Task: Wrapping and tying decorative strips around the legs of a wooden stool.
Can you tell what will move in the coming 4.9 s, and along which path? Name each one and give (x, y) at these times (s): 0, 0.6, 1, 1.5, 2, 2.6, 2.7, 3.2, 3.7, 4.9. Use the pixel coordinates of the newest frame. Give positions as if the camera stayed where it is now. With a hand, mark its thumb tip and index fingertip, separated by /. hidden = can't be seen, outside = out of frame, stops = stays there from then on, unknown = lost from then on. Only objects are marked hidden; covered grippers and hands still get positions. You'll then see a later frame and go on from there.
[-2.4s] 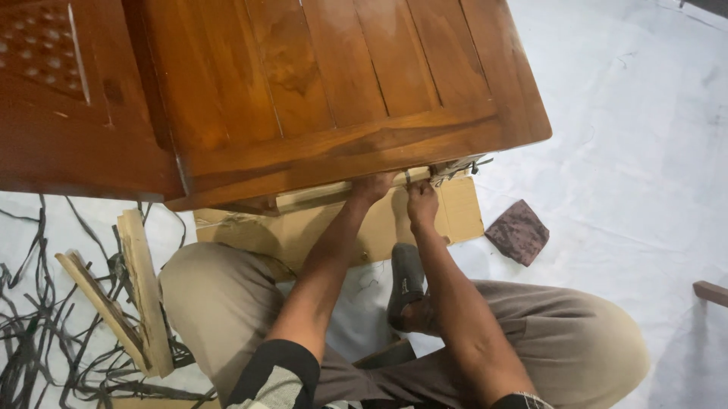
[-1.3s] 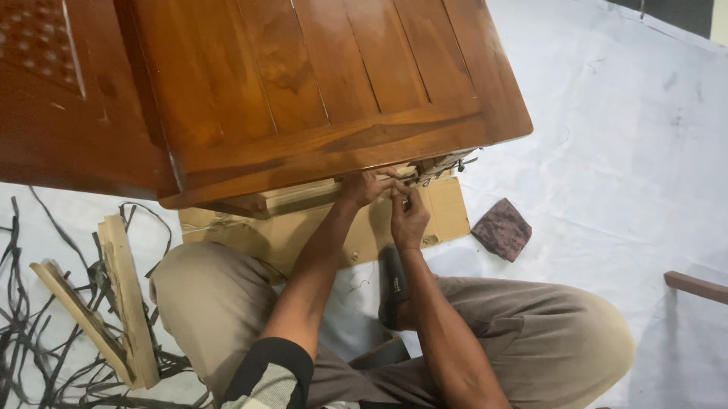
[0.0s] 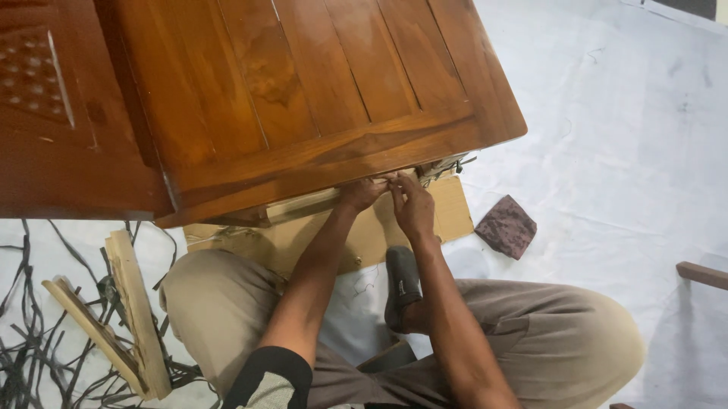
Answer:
right hand: (392, 185)/(392, 182) (400, 184)/(407, 185) (395, 187)/(396, 187) (398, 186)/(397, 192) (404, 185)/(406, 188) (406, 182)/(406, 186) (407, 181)/(406, 185) (405, 180)/(411, 184) (402, 183)/(404, 185) (400, 194)/(400, 196)

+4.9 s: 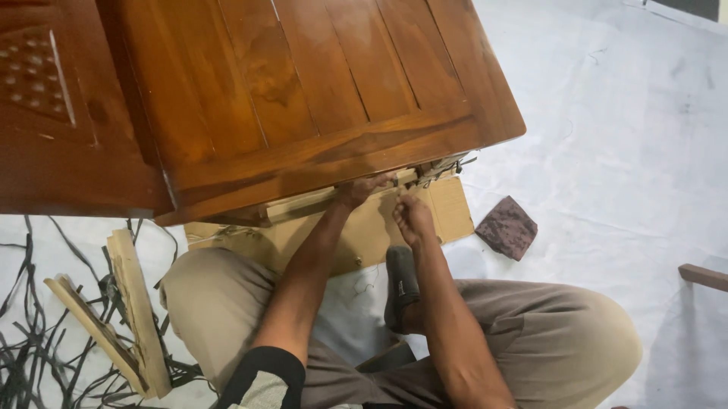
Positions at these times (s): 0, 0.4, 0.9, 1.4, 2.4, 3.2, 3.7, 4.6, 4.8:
left hand: (397, 172)/(392, 178) (403, 179)/(397, 184) (394, 185)/(385, 180) (396, 188)/(384, 167) (390, 187)/(379, 166) (388, 181)/(382, 168) (392, 183)/(384, 170) (383, 178)/(377, 170) (384, 180)/(378, 174)
right hand: (403, 195)/(403, 197) (401, 187)/(400, 182) (398, 183)/(396, 189) (400, 186)/(398, 190) (396, 183)/(396, 178) (396, 184)/(396, 181) (396, 185)/(397, 180) (392, 194)/(394, 197) (393, 196)/(392, 200)

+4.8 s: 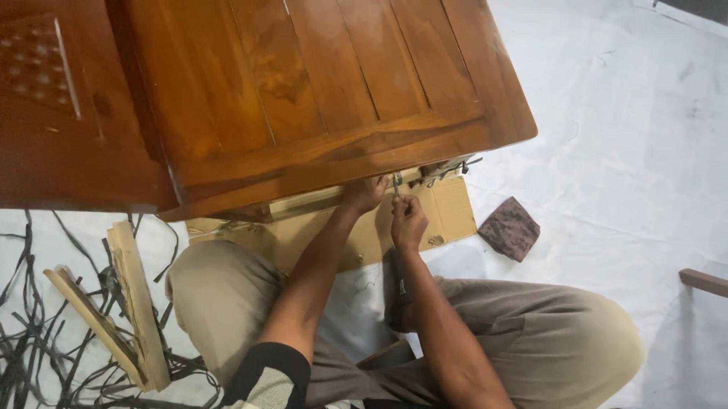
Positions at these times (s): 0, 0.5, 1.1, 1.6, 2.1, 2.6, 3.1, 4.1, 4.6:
black rubber strip: (397, 182) (399, 205) stops
black rubber strip: hidden hidden hidden (262, 310) (247, 316) (279, 279) (298, 242) (365, 238) (374, 231)
left hand: (387, 181)/(382, 176) (381, 182)/(383, 174) (333, 244)/(335, 239) (268, 301)/(261, 293) (245, 323)/(246, 326) (268, 258)/(269, 252) (277, 236)/(277, 231) (352, 218)/(349, 210) (357, 212)/(354, 198)
right hand: (397, 198)/(396, 202) (386, 226)/(389, 229) (358, 243)/(362, 243) (307, 284)/(315, 278) (313, 283)/(319, 282) (280, 256)/(274, 258) (314, 244)/(317, 254) (374, 236)/(374, 242) (378, 226)/(377, 231)

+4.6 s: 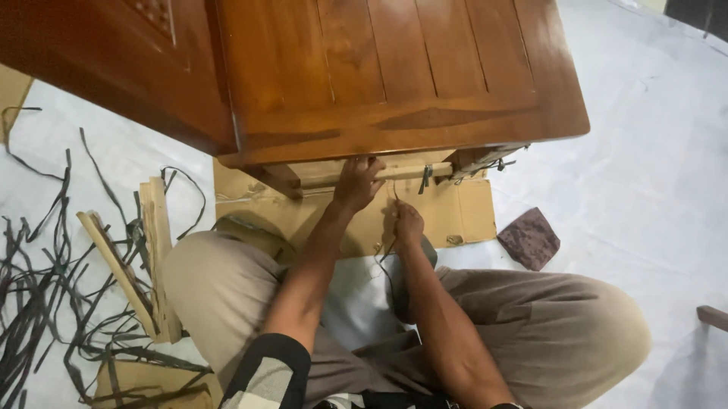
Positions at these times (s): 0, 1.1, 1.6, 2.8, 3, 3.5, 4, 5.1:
black rubber strip: (396, 204) (381, 201) (386, 173) (393, 175) (391, 174) (390, 176) (389, 176) (397, 170)
left hand: (383, 182)/(384, 167) (388, 168)/(381, 172) (389, 167)/(383, 172) (387, 167)/(388, 168) (390, 165)/(389, 167) (389, 166)/(384, 166) (390, 158)/(387, 163) (394, 173)/(393, 172)
right hand: (401, 201)/(398, 206) (395, 172)/(392, 185) (394, 175)/(387, 182) (423, 189)/(410, 192) (412, 185)/(401, 185) (409, 172)/(394, 175) (388, 189)/(390, 194) (392, 178)/(391, 176)

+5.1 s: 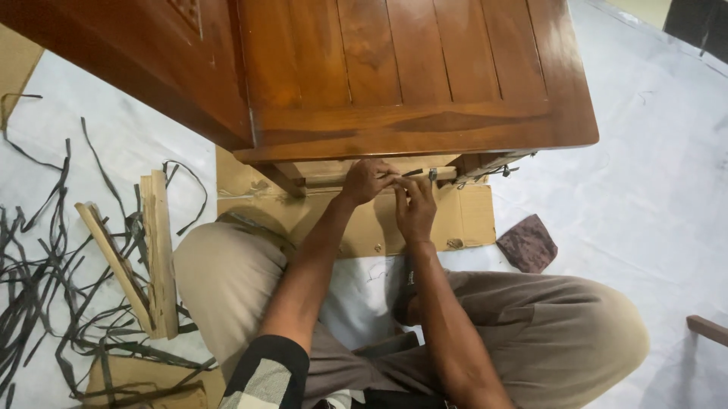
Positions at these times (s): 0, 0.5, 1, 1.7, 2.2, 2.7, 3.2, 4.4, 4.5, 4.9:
left hand: (398, 178)/(398, 177) (398, 186)/(399, 183) (394, 179)/(395, 175) (394, 181)/(390, 183) (385, 161)/(382, 165) (378, 155)/(376, 160) (395, 172)/(393, 175) (391, 178)/(394, 173) stops
right hand: (397, 184)/(397, 182) (402, 177)/(403, 178) (394, 183)/(395, 187) (403, 177)/(402, 187) (399, 184)/(400, 189) (398, 192)/(400, 197) (397, 182)/(396, 172) (401, 177)/(407, 180) (400, 177)/(403, 178) (396, 180)/(398, 176)

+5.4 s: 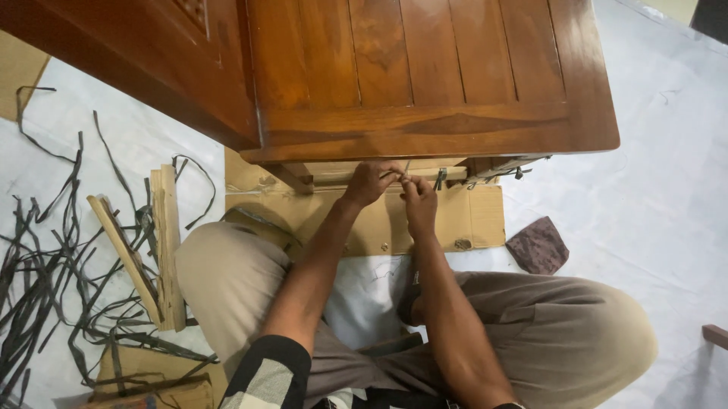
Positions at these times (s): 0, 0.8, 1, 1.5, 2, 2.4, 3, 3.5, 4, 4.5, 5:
left hand: (398, 177)/(402, 174) (403, 174)/(401, 176) (404, 176)/(401, 175) (403, 171)/(399, 172) (397, 163)/(391, 169) (397, 164)/(392, 166) (401, 175)/(399, 163) (392, 174)/(391, 154) (336, 214)/(335, 206) (290, 236)/(274, 237) (242, 269)/(226, 264)
right hand: (404, 181)/(403, 181) (406, 179)/(405, 175) (403, 180)/(402, 175) (401, 183)/(403, 182) (399, 189)/(400, 196) (402, 196)/(402, 203) (402, 211)/(399, 215) (386, 219)/(385, 221) (352, 230)/(352, 231) (314, 242)/(320, 245) (307, 251)/(312, 252)

